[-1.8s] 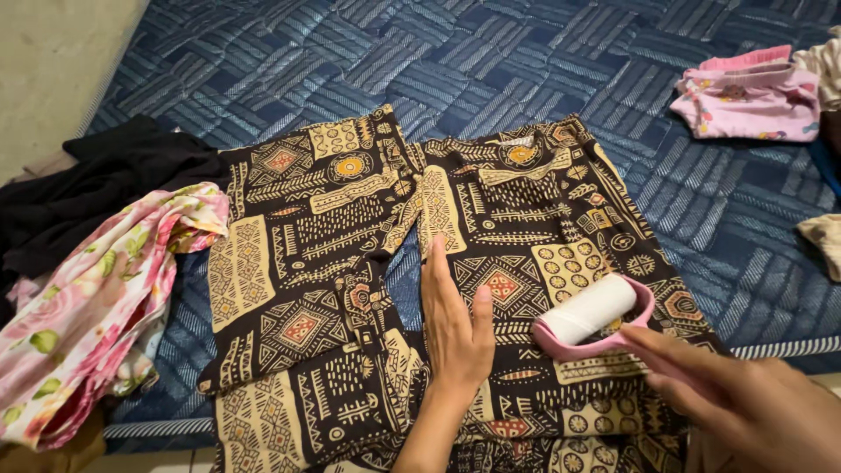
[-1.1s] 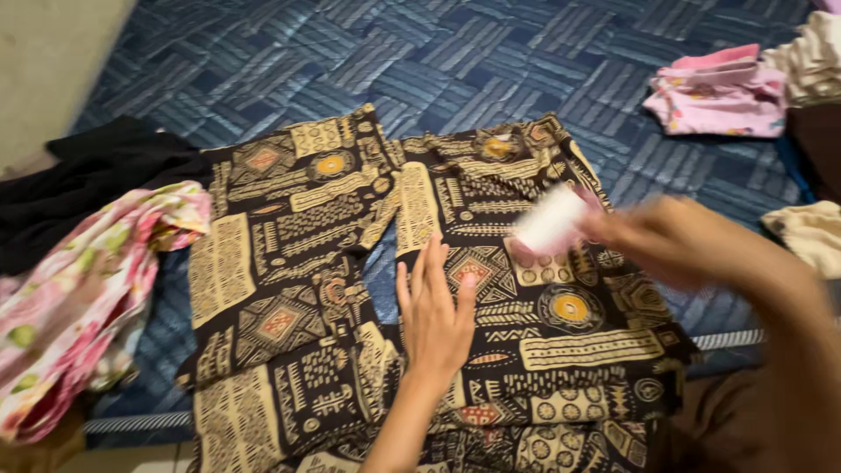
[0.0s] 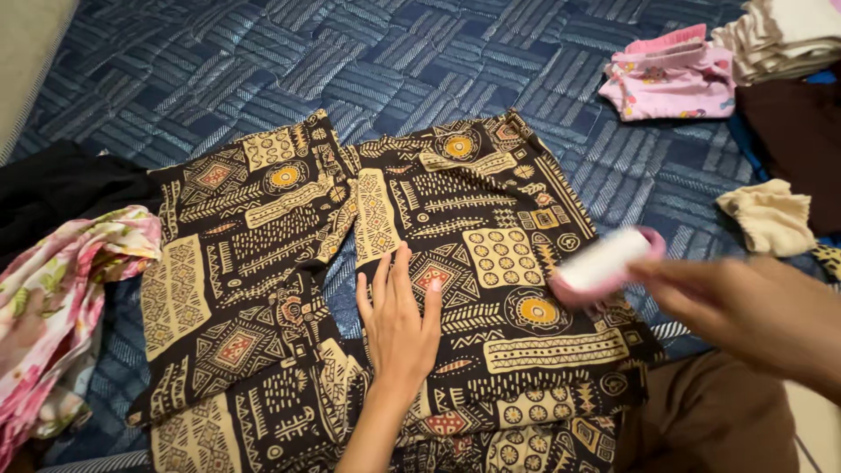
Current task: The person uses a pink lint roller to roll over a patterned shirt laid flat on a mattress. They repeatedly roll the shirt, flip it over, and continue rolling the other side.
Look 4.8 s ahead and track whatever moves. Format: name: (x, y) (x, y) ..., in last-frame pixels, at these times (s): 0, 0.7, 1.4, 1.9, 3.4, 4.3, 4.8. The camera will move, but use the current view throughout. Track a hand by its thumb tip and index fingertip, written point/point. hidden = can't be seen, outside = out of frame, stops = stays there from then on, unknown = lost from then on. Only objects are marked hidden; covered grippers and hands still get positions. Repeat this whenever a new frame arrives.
pink lint roller: (615, 272) (609, 285) (472, 200) (701, 200) (684, 252) stops
black and tan patterned shirt: (388, 302) (388, 302) (388, 302) (388, 302) (379, 315) (354, 275) (334, 280)
left hand: (434, 283)/(400, 247) (432, 284)/(400, 248) (425, 284)/(400, 254) (603, 290)/(558, 250) (152, 369)/(148, 362) (276, 335)/(255, 330) (317, 399)/(354, 387)
right hand: (656, 290)/(641, 265) (656, 322)/(620, 282) (481, 229)/(466, 200) (695, 242)/(700, 199) (534, 172)/(537, 142) (484, 357)/(468, 307) (442, 331)/(436, 334)

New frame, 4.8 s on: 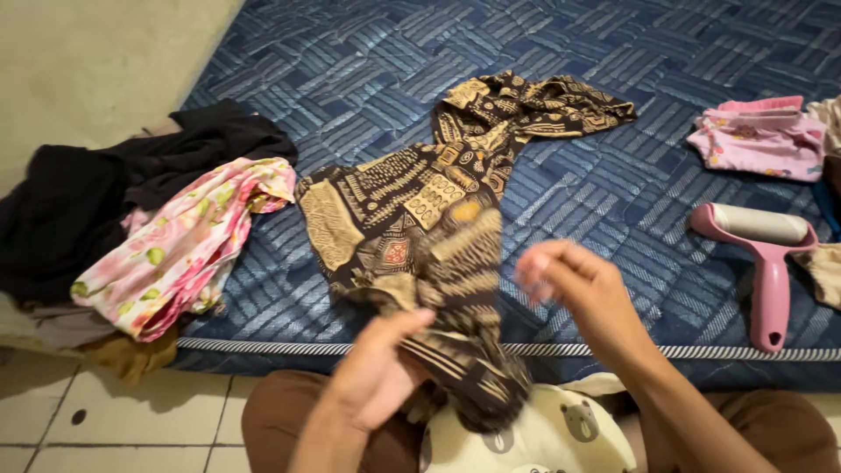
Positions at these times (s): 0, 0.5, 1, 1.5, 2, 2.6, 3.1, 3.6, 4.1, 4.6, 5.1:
pink lint roller: (762, 250) (762, 250) (762, 250) (762, 250) (762, 250) (762, 250) (762, 250) (762, 250) (762, 250) (795, 236) (661, 189)
black and tan patterned shirt: (434, 236) (425, 265) (475, 299) (433, 54) (477, 184) (487, 195) (488, 205) (499, 211) stops
left hand: (424, 312)/(450, 313) (335, 280)/(365, 278) (374, 410)/(374, 382) (255, 45)/(259, 7) (346, 255)/(343, 229) (469, 324)/(429, 264) (455, 340)/(469, 318) (600, 376)/(605, 323) (627, 374)/(643, 319) (649, 376)/(670, 319) (653, 376)/(674, 324)
right hand: (533, 282)/(526, 286) (488, 294)/(484, 272) outside outside (618, 256)/(608, 224) (583, 324)/(605, 260) (638, 334)/(618, 300) (679, 288)/(669, 272) (700, 259)/(704, 236) (808, 291)/(822, 255) (643, 220)/(661, 194)

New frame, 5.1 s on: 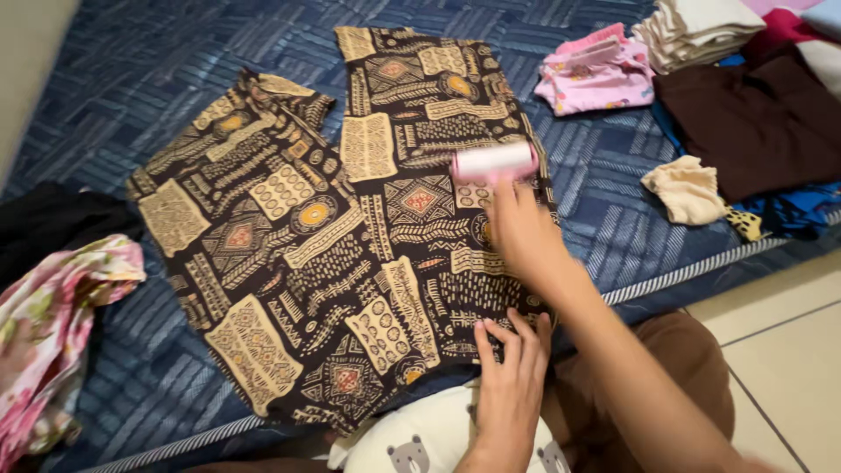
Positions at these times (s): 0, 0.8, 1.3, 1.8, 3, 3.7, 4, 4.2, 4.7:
pink lint roller: (498, 175) (481, 224) (515, 328) (418, 181) (424, 372) (359, 352) (314, 332) (230, 256) (356, 403)
left hand: (533, 365)/(538, 309) (472, 402)/(461, 338) (467, 408)/(466, 351) (379, 412)/(350, 369) (299, 425)/(254, 405) (284, 425)/(260, 405) (257, 431)/(244, 410) (261, 427)/(249, 405) (259, 430)/(238, 414)
right hand: (492, 209)/(502, 179) (484, 278)/(488, 239) (540, 400)/(532, 336) (414, 210)/(425, 192) (458, 431)/(433, 364) (398, 420)/(370, 355) (352, 375)/(329, 334) (249, 297)/(245, 266) (408, 451)/(369, 401)

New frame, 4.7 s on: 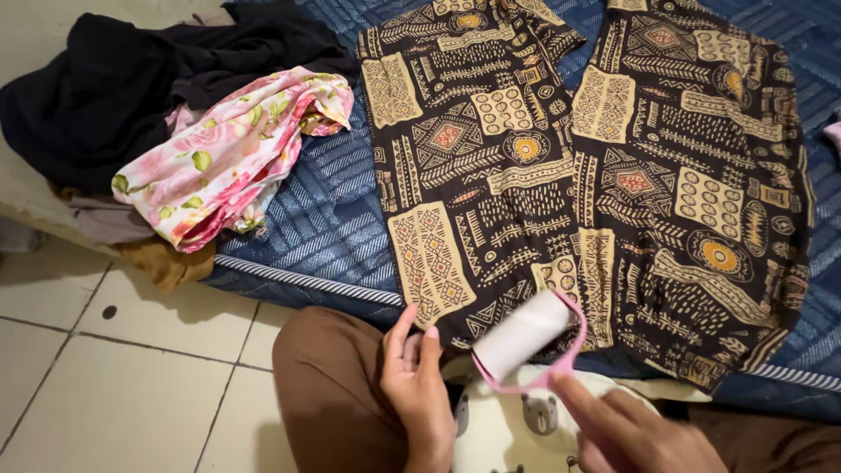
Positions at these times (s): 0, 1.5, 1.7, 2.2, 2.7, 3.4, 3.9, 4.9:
pink lint roller: (536, 355) (464, 218) (574, 326) (435, 118) (516, 263) (508, 272) (410, 119) (549, 153)
left hand: (431, 331)/(414, 308) (413, 306)/(416, 299) (394, 228)/(382, 238) (389, 200)/(383, 217) (380, 200)/(375, 214) (373, 207)/(358, 182) (379, 212)/(382, 188) (377, 221)/(393, 202)
right hand: (579, 424)/(557, 360) (514, 259)/(499, 228) (614, 372)/(596, 317) (437, 153)/(442, 137) (541, 324)/(537, 275) (535, 324)/(523, 282) (441, 140)/(431, 127) (591, 176)/(578, 182)

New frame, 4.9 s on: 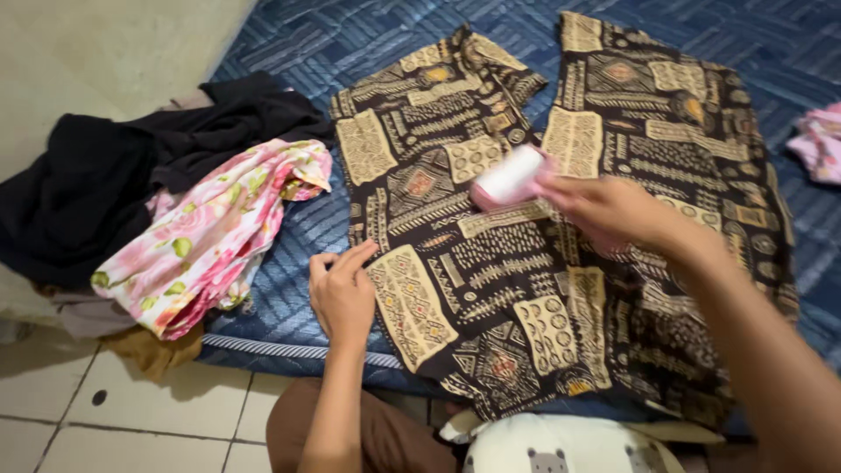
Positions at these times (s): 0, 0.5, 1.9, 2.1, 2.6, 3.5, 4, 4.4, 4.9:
pink lint roller: (518, 184) (621, 241) (834, 357) (824, 318) (793, 263) (788, 317) (730, 170) (753, 362) (670, 162)
left hand: (357, 266)/(371, 245) (466, 291)/(465, 264) (718, 425)/(733, 363) (715, 424)/(731, 363) (721, 426)/(742, 364) (682, 374)/(682, 318) (635, 350)/(626, 296) stops
right hand: (559, 204)/(548, 208) (661, 274)/(647, 248) outside (840, 381)/(840, 337) (797, 324)/(795, 290) (796, 392)/(805, 341) (719, 204)/(720, 186) (776, 443)/(778, 376) (664, 195)/(663, 182)

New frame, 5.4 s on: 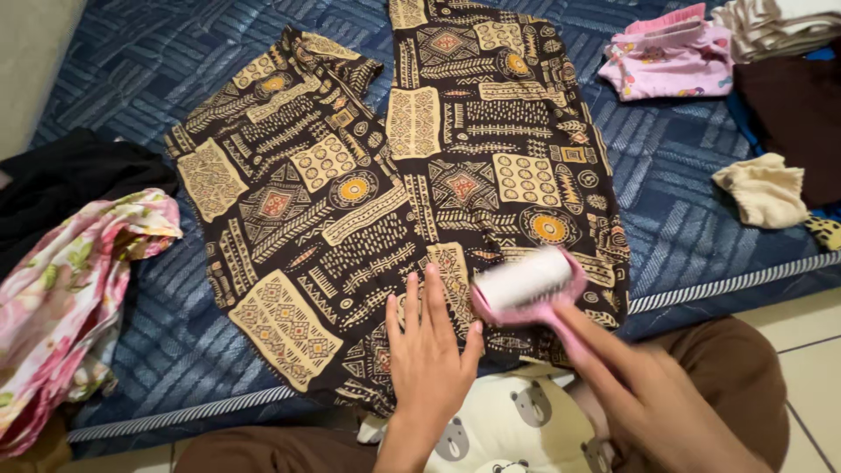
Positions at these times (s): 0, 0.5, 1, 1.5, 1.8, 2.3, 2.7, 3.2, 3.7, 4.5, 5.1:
pink lint roller: (535, 297) (461, 216) (429, 193) (496, 314) (433, 241) (393, 254) (368, 256) (397, 309) (243, 195) (201, 216) (307, 307)
left hand: (476, 325)/(430, 270) (475, 327)/(427, 274) (474, 328)/(435, 280) (310, 301)/(292, 273) (266, 300)/(241, 275) (226, 302)/(201, 280) (235, 302)/(219, 279) (223, 299)/(222, 286) (215, 302)/(196, 283) (204, 303)/(176, 287) (195, 307)/(167, 290)
right hand: (573, 352)/(561, 308) (482, 253)/(475, 229) (447, 226)/(440, 194) (535, 355)/(514, 305) (462, 271)/(450, 239) (419, 314)/(408, 259) (391, 302)/(382, 256) (447, 373)/(418, 301) (270, 256)/(259, 206) (220, 266)/(218, 222) (335, 370)/(327, 302)

